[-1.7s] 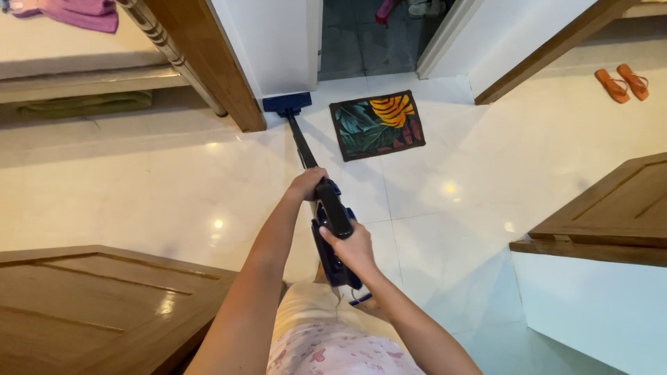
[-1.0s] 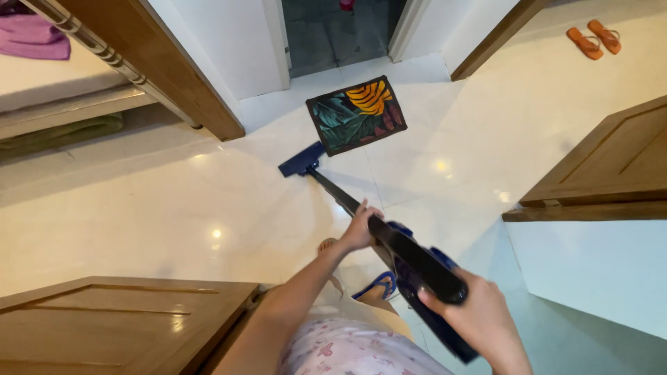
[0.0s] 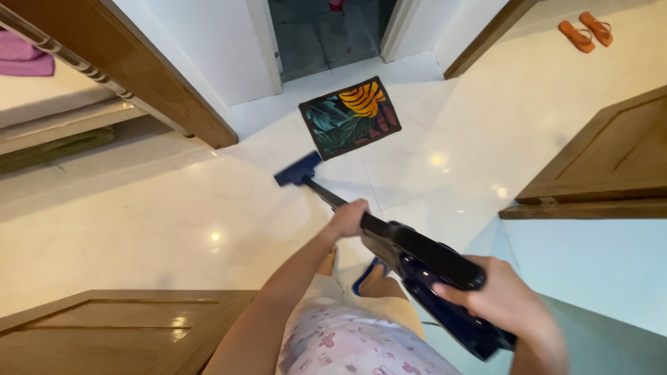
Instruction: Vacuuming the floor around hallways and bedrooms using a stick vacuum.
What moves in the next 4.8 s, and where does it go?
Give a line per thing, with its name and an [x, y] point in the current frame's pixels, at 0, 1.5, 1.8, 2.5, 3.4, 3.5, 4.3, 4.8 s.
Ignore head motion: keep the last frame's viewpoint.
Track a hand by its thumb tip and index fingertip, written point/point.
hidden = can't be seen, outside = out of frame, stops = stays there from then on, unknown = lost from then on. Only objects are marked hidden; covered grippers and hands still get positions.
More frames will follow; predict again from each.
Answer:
dark blue stick vacuum: [377, 228] [372, 148] [354, 149] [358, 158] [401, 102] [402, 100] [412, 97] [466, 152]
leaf-patterned doormat: [350, 118] [350, 118] [350, 118] [347, 117] [345, 95] [346, 90] [310, 92] [303, 136]
left hand: [365, 231]/[368, 213] [368, 150]/[361, 149] [335, 159]/[326, 159] [322, 151]/[317, 155] [342, 95]/[337, 105] [337, 99]/[337, 100] [302, 94]/[296, 97] [287, 124]/[280, 129]
right hand: [436, 288]/[449, 279] [439, 146]/[432, 143] [420, 143]/[415, 143] [427, 146]/[417, 147] [463, 111]/[457, 100] [463, 109]/[456, 96] [464, 82]/[461, 79] [542, 133]/[548, 136]

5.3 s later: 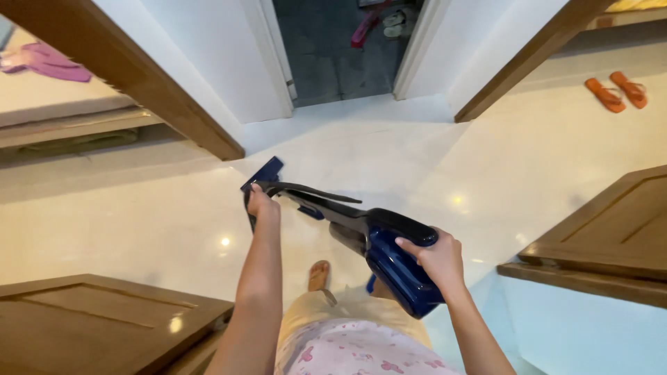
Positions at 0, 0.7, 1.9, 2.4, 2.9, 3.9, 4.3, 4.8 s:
dark blue stick vacuum: [356, 224] [370, 312] [374, 341] [356, 285] [354, 220] [397, 261] [370, 191] [393, 202]
leaf-patterned doormat: [287, 189] [262, 219] [267, 242] [289, 246] [270, 219] [317, 241] [306, 209] [304, 212]
left hand: [253, 184]/[255, 182] [244, 209]/[253, 217] [250, 233]/[260, 235] [257, 228]/[270, 228] [249, 221]/[260, 225] [286, 225]/[297, 225] [295, 207]/[298, 212] [307, 205]/[308, 210]
right hand: [398, 240]/[415, 240] [431, 366]/[457, 371] outside [393, 333]/[413, 341] [370, 253]/[392, 256] [421, 293]/[443, 300] [375, 227]/[383, 225] [413, 216]/[418, 228]

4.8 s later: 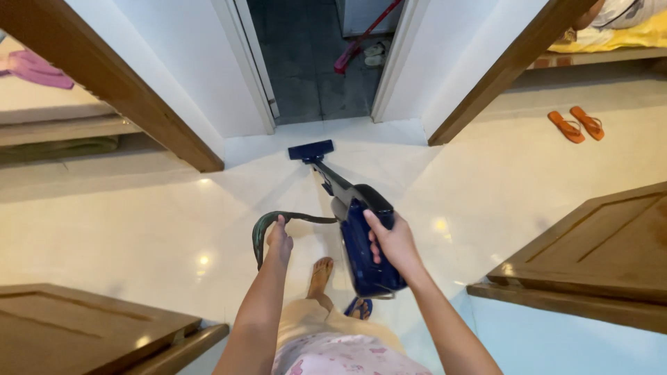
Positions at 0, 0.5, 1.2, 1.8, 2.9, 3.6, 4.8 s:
dark blue stick vacuum: [349, 200] [368, 224] [403, 239] [399, 205] [408, 253] [374, 156] [368, 78]
leaf-patterned doormat: [276, 218] [302, 245] [278, 229] [312, 231] [311, 220] [309, 186] [329, 148]
left hand: [281, 212]/[283, 218] [289, 235]/[288, 240] [292, 232]/[290, 238] [295, 215]/[297, 219] [304, 199]/[302, 203] [310, 178]/[310, 174] [330, 115]/[326, 106]
right hand: [366, 213]/[373, 225] [387, 240]/[391, 251] [439, 269]/[448, 281] [434, 227]/[435, 240] [458, 308]/[458, 326] [398, 188]/[398, 204] [395, 104]/[388, 116]

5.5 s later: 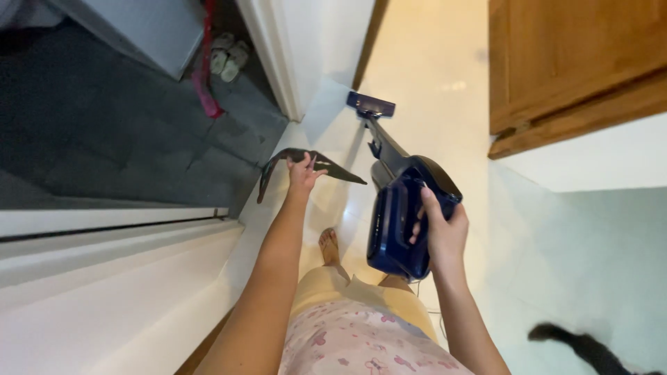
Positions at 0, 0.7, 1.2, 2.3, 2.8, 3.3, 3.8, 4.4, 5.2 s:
dark blue stick vacuum: [394, 167] [385, 167] [444, 194] [505, 208] [553, 195] outside [626, 266] [592, 303] [461, 337]
leaf-patterned doormat: [302, 158] [317, 189] stops
left hand: [308, 156]/[289, 152] [306, 245]/[285, 250] [389, 193]/[383, 176] [465, 197]/[484, 182] [504, 186]/[507, 175] [619, 241]/[616, 231] [561, 244]/[559, 238] [533, 277]/[527, 276] [428, 308]/[420, 311]
right hand: [426, 190]/[426, 207] [399, 195]/[404, 207] [452, 217]/[460, 223] [569, 264]/[568, 258] [655, 247]/[644, 236] outside outside outside [598, 367]/[563, 345]

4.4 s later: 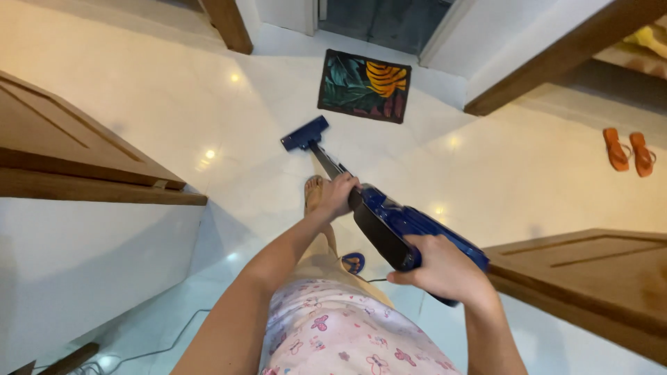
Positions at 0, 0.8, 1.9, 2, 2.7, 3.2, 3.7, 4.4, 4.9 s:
dark blue stick vacuum: [363, 203] [298, 96] [302, 114] [290, 119] [288, 110] [213, 140] [108, 142] [158, 127] [184, 81]
left hand: [359, 197]/[359, 188] [303, 114]/[300, 103] [304, 139]/[298, 125] [297, 140]/[289, 128] [294, 133]/[293, 120] [230, 153]/[229, 141] [167, 178]/[149, 150] [185, 147]/[161, 128] [214, 111]/[197, 92]
right hand: [388, 280]/[403, 258] [326, 131]/[333, 118] [374, 107]/[362, 100] [356, 118]/[351, 107] [314, 95]/[324, 85] [201, 148]/[221, 143] [124, 171]/[145, 170] [133, 140]/[156, 134] [140, 45]/[178, 38]

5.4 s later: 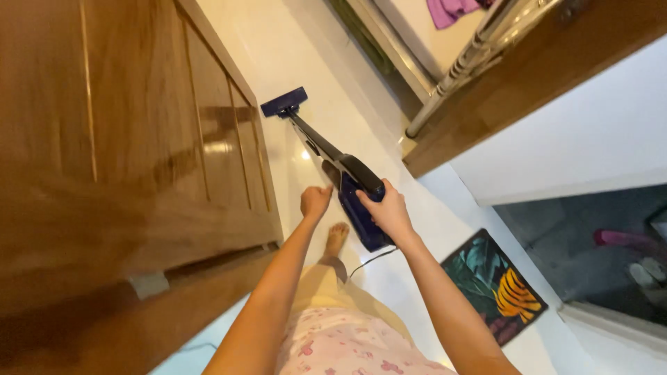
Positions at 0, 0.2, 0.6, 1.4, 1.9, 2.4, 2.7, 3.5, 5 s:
dark blue stick vacuum: [347, 172] [347, 144] [408, 202] [376, 131] [396, 122] [442, 163] [435, 125] [385, 24] outside
left hand: [329, 187]/[326, 193] [326, 177]/[325, 171] [391, 205]/[386, 178] [362, 152]/[358, 121] [374, 139]/[364, 111] [416, 181]/[414, 153] [416, 144]/[427, 119] [382, 51]/[377, 36] outside
right hand: [356, 192]/[370, 193] [356, 170]/[368, 161] [454, 229]/[467, 221] [403, 138]/[411, 144] [420, 117]/[435, 111] [480, 172]/[500, 169] [473, 146]/[489, 139] [403, 11]/[416, 7] outside

